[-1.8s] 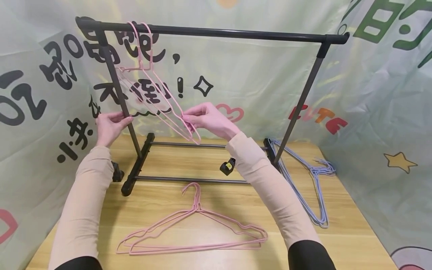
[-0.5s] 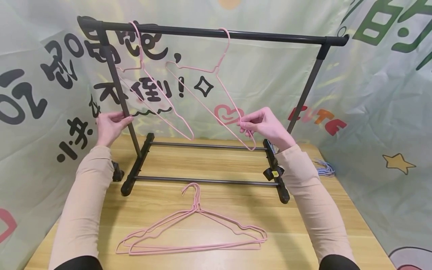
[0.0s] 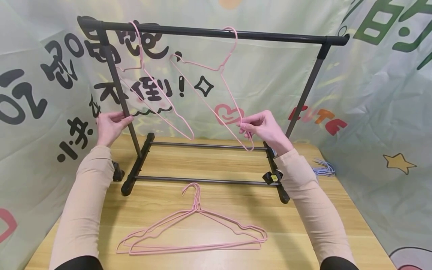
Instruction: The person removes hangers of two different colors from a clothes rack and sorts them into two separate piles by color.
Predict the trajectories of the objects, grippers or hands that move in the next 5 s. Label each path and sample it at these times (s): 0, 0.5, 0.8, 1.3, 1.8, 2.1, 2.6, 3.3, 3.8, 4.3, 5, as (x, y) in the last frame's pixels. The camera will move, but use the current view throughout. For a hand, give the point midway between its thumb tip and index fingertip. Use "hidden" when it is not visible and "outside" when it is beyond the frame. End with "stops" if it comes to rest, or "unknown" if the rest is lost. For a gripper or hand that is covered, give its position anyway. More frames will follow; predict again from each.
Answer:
pink wire hanger: (217, 90) (232, 90) (248, 90) (277, 91) (279, 103) (273, 129) (239, 183) (216, 224) (211, 226) stops
right hand: (242, 125) (257, 127) (273, 129) (301, 133) (300, 146) (297, 168) (279, 212) (266, 234) (259, 233) (253, 220) (183, 114)

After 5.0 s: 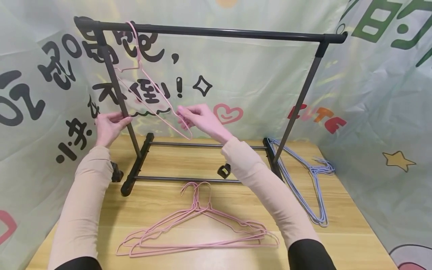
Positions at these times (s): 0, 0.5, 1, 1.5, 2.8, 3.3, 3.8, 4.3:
pink wire hanger: (151, 92) (149, 95) (171, 91) (226, 90) (290, 90) (295, 89) (289, 111) (254, 151)
right hand: (180, 114) (168, 117) (199, 120) (258, 122) (318, 131) (318, 131) (313, 149) (293, 184)

